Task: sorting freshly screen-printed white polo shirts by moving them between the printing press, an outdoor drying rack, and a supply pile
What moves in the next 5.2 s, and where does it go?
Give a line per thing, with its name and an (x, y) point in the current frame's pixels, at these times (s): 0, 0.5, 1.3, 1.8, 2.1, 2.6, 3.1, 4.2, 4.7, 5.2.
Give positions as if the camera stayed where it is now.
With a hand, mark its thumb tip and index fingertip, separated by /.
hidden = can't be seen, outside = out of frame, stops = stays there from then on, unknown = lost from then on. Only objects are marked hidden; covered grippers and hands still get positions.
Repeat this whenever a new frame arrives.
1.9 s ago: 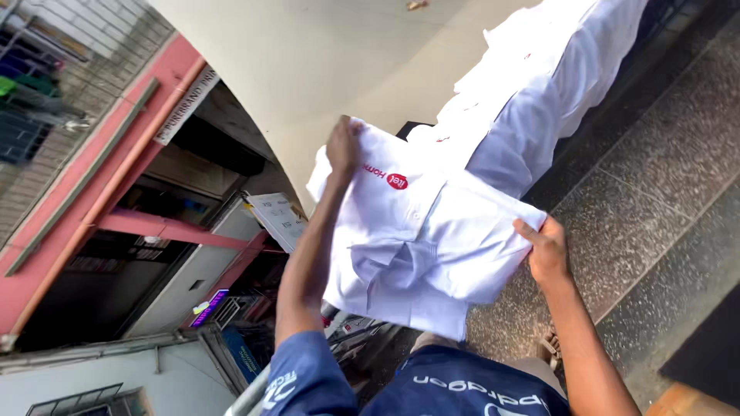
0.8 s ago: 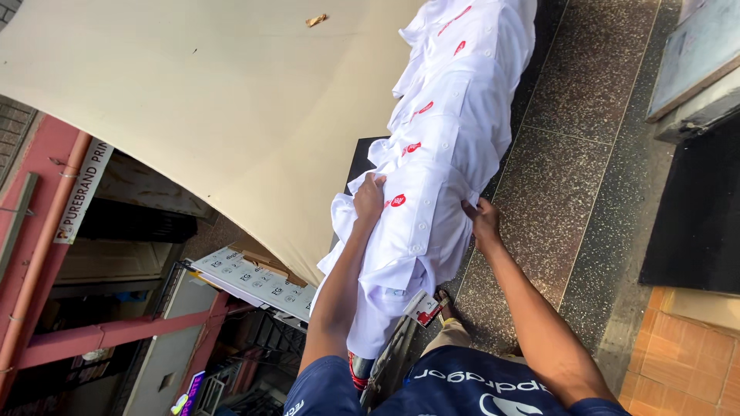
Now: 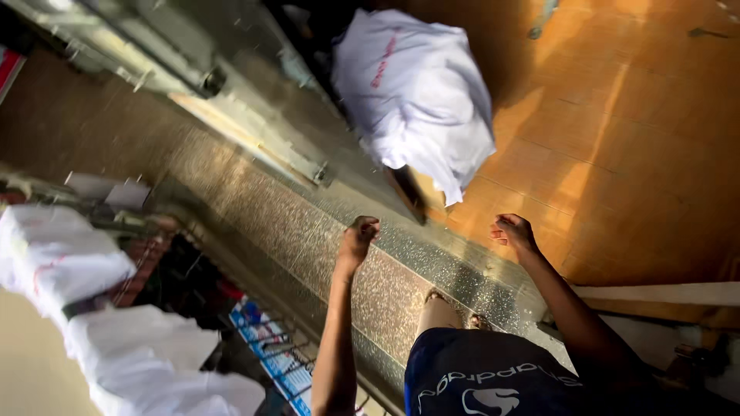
white polo shirt with red logo: hidden outside outside (673, 2) outside outside (673, 7) outside (528, 3) (381, 161)
left hand: (377, 226)/(378, 222) (536, 81)/(534, 81) outside outside outside outside outside outside outside (330, 205)/(330, 213)
right hand: (495, 218)/(496, 216) (617, 89)/(612, 94) outside outside outside outside outside unknown

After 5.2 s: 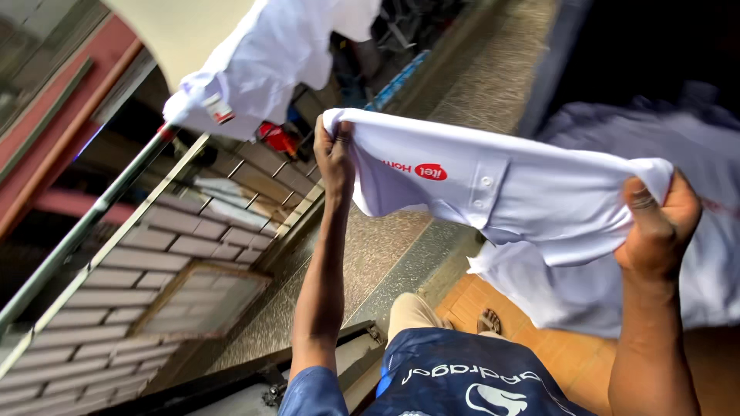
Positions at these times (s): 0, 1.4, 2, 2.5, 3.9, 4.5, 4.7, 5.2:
white polo shirt with red logo: (497, 191) (193, 85) (221, 101) (225, 118) hidden hidden hidden hidden
left hand: (344, 121)/(346, 123) (161, 42)/(163, 48) (219, 67)/(218, 71) (240, 82)/(232, 74) (583, 241)/(592, 245) (675, 270)/(701, 250) (731, 312)/outside outside
right hand: (629, 184)/(637, 185) (261, 102)/(264, 101) (277, 98)/(281, 98) (279, 112)/(290, 116) (523, 372)/(516, 366) outside outside outside

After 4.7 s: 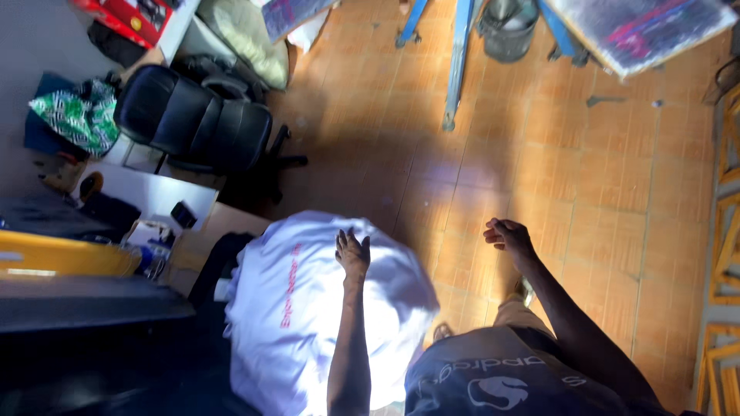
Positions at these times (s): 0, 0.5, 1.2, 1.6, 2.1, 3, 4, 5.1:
rotary screen-printing press: (468, 17) (468, 17) outside outside outside stops
left hand: (370, 234)/(352, 226) (476, 148)/(463, 137) (614, 35)/(592, 19) (613, 21)/(590, 12) outside outside outside (568, 65)/(562, 84)
right hand: (492, 215)/(487, 222) (591, 138)/(579, 147) (617, 50)/(636, 23) (575, 83)/(579, 67) (684, 13)/(678, 8) outside outside outside/(716, 9)

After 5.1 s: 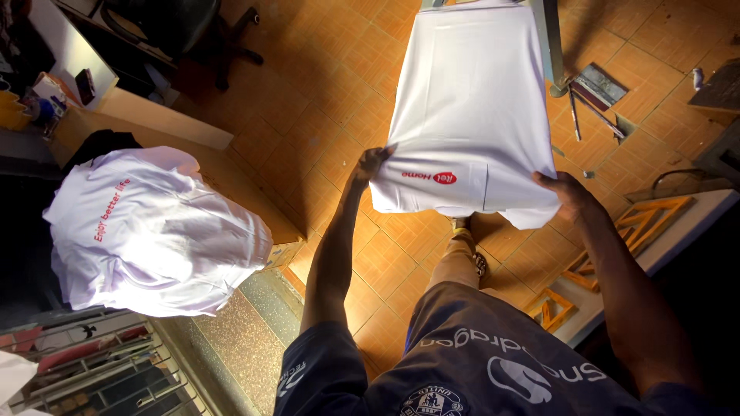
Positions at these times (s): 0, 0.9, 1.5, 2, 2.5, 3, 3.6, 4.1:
white polo shirt with red logo: (472, 121) (307, 308) (59, 374) outside outside outside outside outside
left hand: (398, 149)/(394, 160) (171, 338)/(181, 299) (26, 413)/(46, 401) outside outside outside outside outside
right hand: (529, 173)/(521, 176) (431, 216)/(427, 207) (137, 285)/(160, 273) outside outside outside outside outside

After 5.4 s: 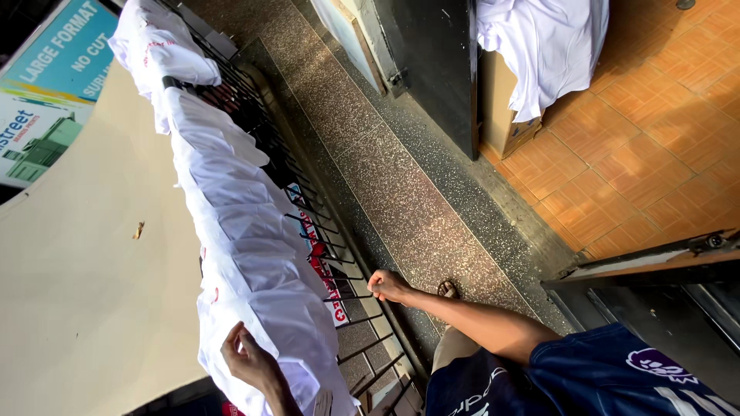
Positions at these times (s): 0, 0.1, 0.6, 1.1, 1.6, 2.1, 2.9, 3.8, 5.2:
left hand: (241, 331)/(240, 322) (251, 294)/(252, 285) (358, 123)/(362, 122) (518, 4)/(524, 5) outside outside outside outside outside
right hand: (368, 285)/(370, 286) (376, 269)/(377, 271) (477, 178)/(476, 180) (589, 110)/(585, 115) outside outside outside outside outside

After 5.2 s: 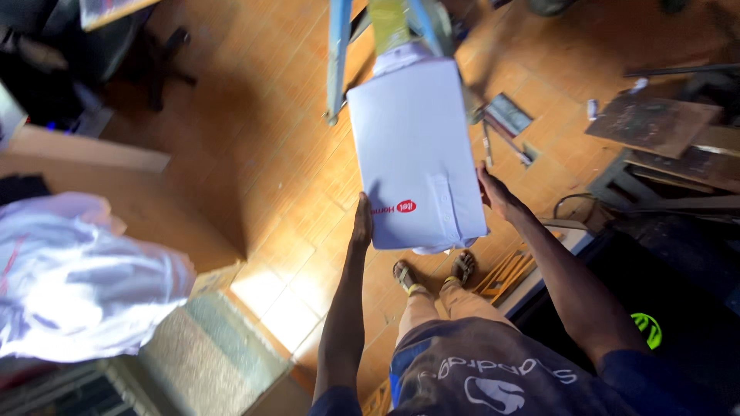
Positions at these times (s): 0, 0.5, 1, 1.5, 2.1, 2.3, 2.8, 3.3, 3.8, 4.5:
white polo shirt with red logo: (416, 156) (387, 161) (378, 167) (368, 176) (379, 213) (372, 263) outside outside outside outside
left hand: (359, 192)/(373, 188) (333, 185)/(355, 192) (335, 193)/(339, 202) (315, 221)/(324, 234) (327, 288)/(337, 278) (311, 330)/(320, 329) (96, 366)/(109, 365) outside outside outside
right hand: (480, 163)/(463, 172) (474, 164)/(451, 166) (446, 167)/(439, 174) (451, 208)/(470, 215) (481, 273)/(484, 253) (499, 307)/(503, 276) (332, 330)/(355, 275) (28, 361)/(56, 320) outside outside

